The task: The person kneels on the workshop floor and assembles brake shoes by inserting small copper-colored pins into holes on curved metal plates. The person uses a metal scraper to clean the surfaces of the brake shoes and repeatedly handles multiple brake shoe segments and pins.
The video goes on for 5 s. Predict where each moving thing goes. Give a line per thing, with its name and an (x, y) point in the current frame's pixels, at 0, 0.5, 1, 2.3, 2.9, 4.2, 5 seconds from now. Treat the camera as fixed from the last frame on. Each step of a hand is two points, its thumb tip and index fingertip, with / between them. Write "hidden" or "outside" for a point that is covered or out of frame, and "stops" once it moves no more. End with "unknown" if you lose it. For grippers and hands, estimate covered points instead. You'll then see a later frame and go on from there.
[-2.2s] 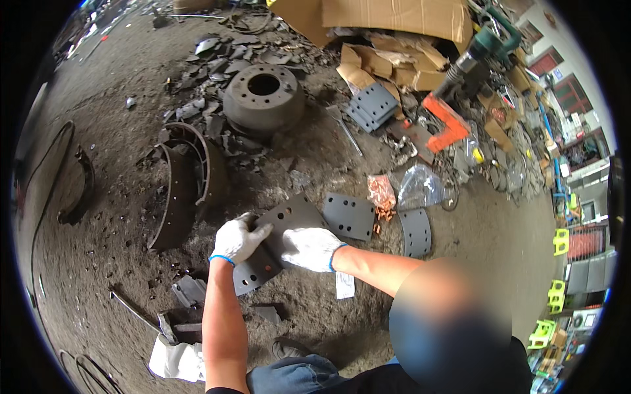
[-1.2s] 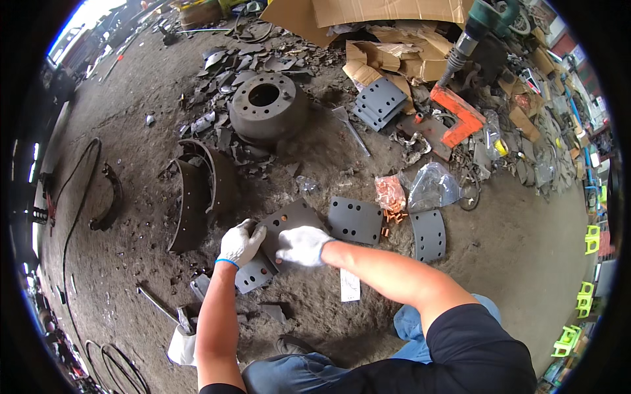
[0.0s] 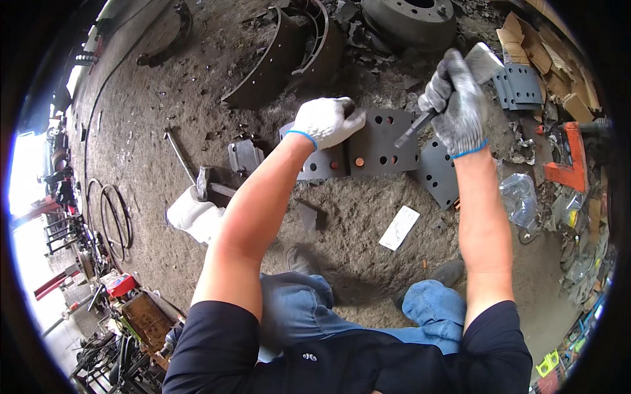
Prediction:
brake shoe with gray perforated linings: (357, 148) (352, 155) (354, 157) (348, 158) (348, 156) (361, 150) (378, 147)
long metal scraper: (449, 97) (404, 160) (407, 202) (408, 117) (402, 117) (494, 135) (483, 139)
left hand: (364, 114)/(350, 111) (370, 122)/(352, 118) (370, 122)/(354, 115) (355, 132)/(365, 120) (355, 135)/(365, 122) (354, 119)/(347, 113) (371, 168)/(385, 116)
right hand: (461, 60)/(446, 70) (404, 136)/(378, 148) (413, 178)/(373, 180) (416, 85)/(376, 110) (388, 85)/(369, 98) (476, 127)/(481, 131) (448, 207)/(453, 202)

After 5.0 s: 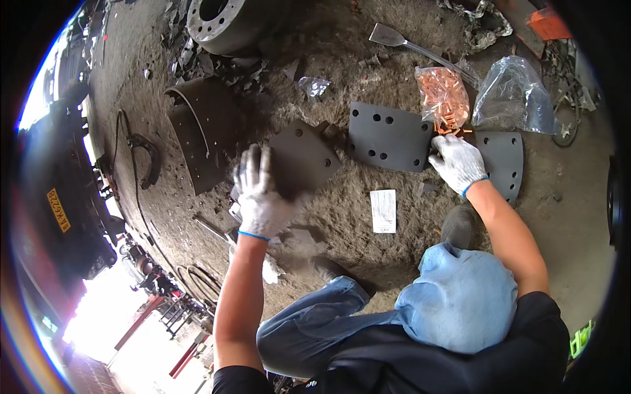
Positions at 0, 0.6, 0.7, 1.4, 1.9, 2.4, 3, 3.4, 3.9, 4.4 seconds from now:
metal pliers: hidden hidden hidden hidden hidden hidden hidden hidden (570, 157) (348, 159)
small copper pin: hidden (428, 155) (414, 149) (326, 164) (315, 148) (327, 162) stops
left hand: (300, 189)/(268, 146) (310, 200)/(276, 152) (311, 200)/(277, 152) (310, 196)/(277, 153) (303, 189)/(273, 148) (302, 189)/(273, 146) (300, 189)/(272, 146) (301, 189)/(273, 145) (279, 159)/(259, 141) (276, 145)/(268, 148)
right hand: (433, 157)/(438, 146) (432, 159)/(433, 153) (418, 155)/(417, 146) (335, 174)/(328, 161) (322, 164)/(315, 153) (348, 136)/(347, 125) (529, 100)/(543, 101) (536, 108)/(546, 103) (572, 145)/(567, 141) (358, 167)/(367, 155)

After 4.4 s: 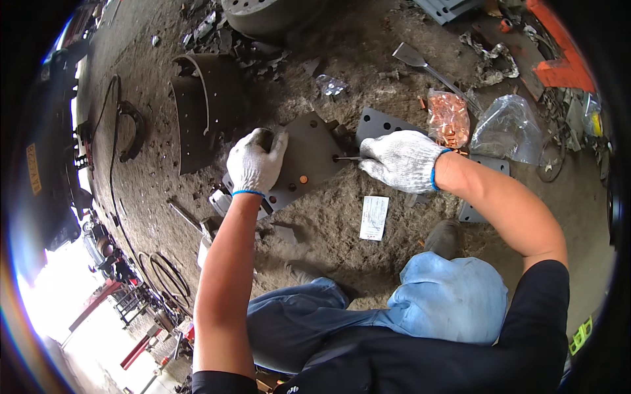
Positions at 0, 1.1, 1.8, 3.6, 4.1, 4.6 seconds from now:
brake shoe with gray perforated linings: (294, 163) (287, 170) (290, 176) (289, 179) (297, 179) (291, 166)
metal pliers: (355, 159) (349, 150) (369, 163) (366, 170) (366, 165) (345, 152)
left hand: (284, 133)/(272, 136) (294, 130)/(278, 135) (295, 136)/(279, 147) (297, 142)/(281, 143) (302, 148)/(281, 151) (291, 129)/(274, 135)
right hand: (365, 167)/(373, 158) (367, 145)/(357, 137) (366, 156)/(374, 176) (364, 166)/(368, 184) (373, 172)/(377, 159) (365, 152)/(355, 143)

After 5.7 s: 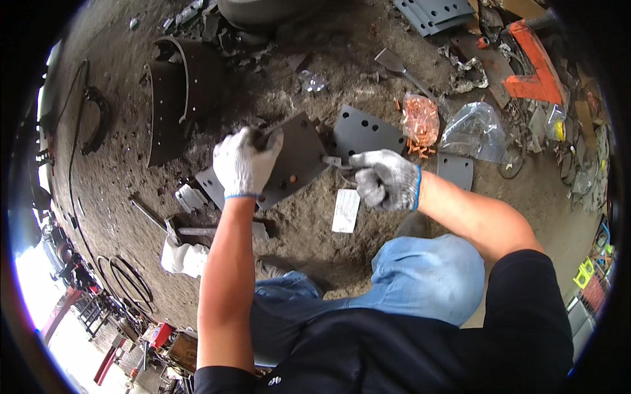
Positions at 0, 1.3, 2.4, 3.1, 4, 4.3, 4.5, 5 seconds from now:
brake shoe with gray perforated linings: (276, 165) (270, 160) (264, 157) (265, 156) (267, 155) (265, 158) (261, 157) (271, 169)
metal pliers: (341, 164) (373, 77) stops
left hand: (279, 134)/(259, 135) (259, 129)/(247, 131) (262, 125)/(248, 128) (261, 124)/(247, 127) (262, 125)/(247, 130) (256, 123)/(242, 127) (253, 118)/(239, 126) (258, 138)/(248, 141)
right hand: (352, 161)/(368, 171) (394, 101)/(394, 97) (317, 155)/(319, 148) (321, 177)/(316, 158) (318, 175)/(310, 154) (341, 163)/(340, 149) (401, 162)/(401, 152) (400, 175)/(401, 171)

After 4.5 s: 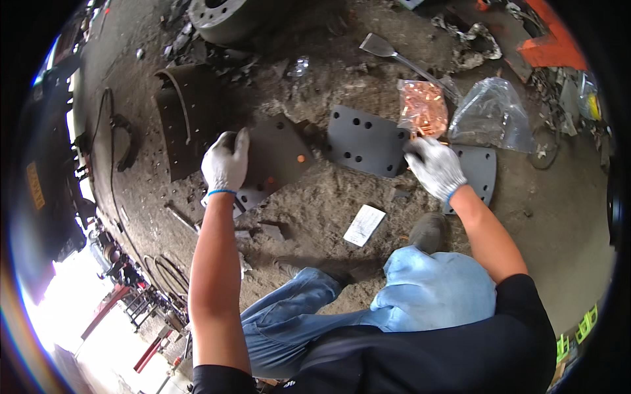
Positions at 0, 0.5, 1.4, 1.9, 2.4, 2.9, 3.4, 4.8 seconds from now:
brake shoe with gray perforated linings: (260, 165) (269, 176) (271, 183) (271, 180) (270, 178) (267, 179) (265, 169) (267, 170)
long metal scraper: (406, 62) (406, 62) (406, 62) (406, 62) (406, 62) (406, 62) (406, 62) (350, 84)
small copper pin: (412, 166) (411, 168) (289, 142) (288, 140) (287, 136) (286, 132) stops
left hand: (245, 131)/(237, 139) (252, 149)/(246, 153) (253, 161)/(247, 163) (253, 160)/(248, 161) (253, 158)/(248, 160) (254, 153)/(246, 154) (252, 139)/(249, 142) (235, 153)/(236, 153)
right hand: (408, 159)/(409, 147) (414, 171)/(415, 167) (296, 141)/(288, 145) (292, 131)/(292, 125) (288, 142)/(291, 121) (305, 170)/(293, 154) (323, 134)/(330, 118) (350, 47)/(338, 67)

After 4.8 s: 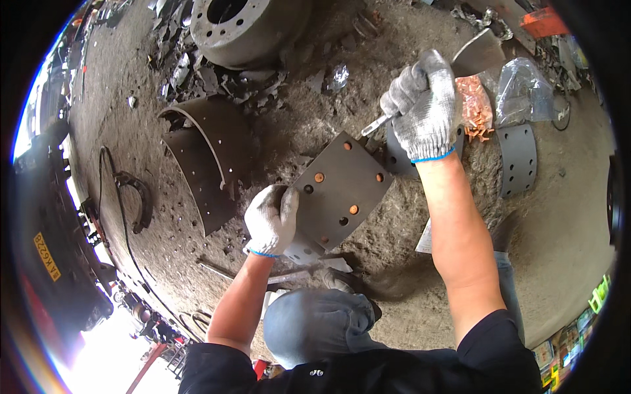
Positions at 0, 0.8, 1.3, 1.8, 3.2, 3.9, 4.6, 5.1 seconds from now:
brake shoe with gray perforated linings: (323, 202) (325, 208) (321, 201) (316, 177) (298, 35) (298, 46) stops
bare curved metal brake shoe: (222, 138) (222, 138) (222, 138) (222, 138) (222, 138) (208, 122) (275, 228) (318, 214)
long metal scraper: (429, 87) (423, 194) (418, 245) (410, 286) stops
left hand: (288, 191)/(288, 191) (298, 203)/(289, 185) (265, 220)/(260, 209) (275, 171)/(271, 172) (274, 62)/(245, 51) (222, 121)/(215, 133) (276, 246)/(280, 237) (338, 252)/(342, 230)
right hand: (424, 47)/(415, 70) (415, 214)/(420, 204) (355, 210)/(358, 206) (358, 180)/(346, 173) (418, 57)/(422, 52) (414, 144)/(409, 147) (301, 208)/(299, 192) (343, 199)/(343, 198)

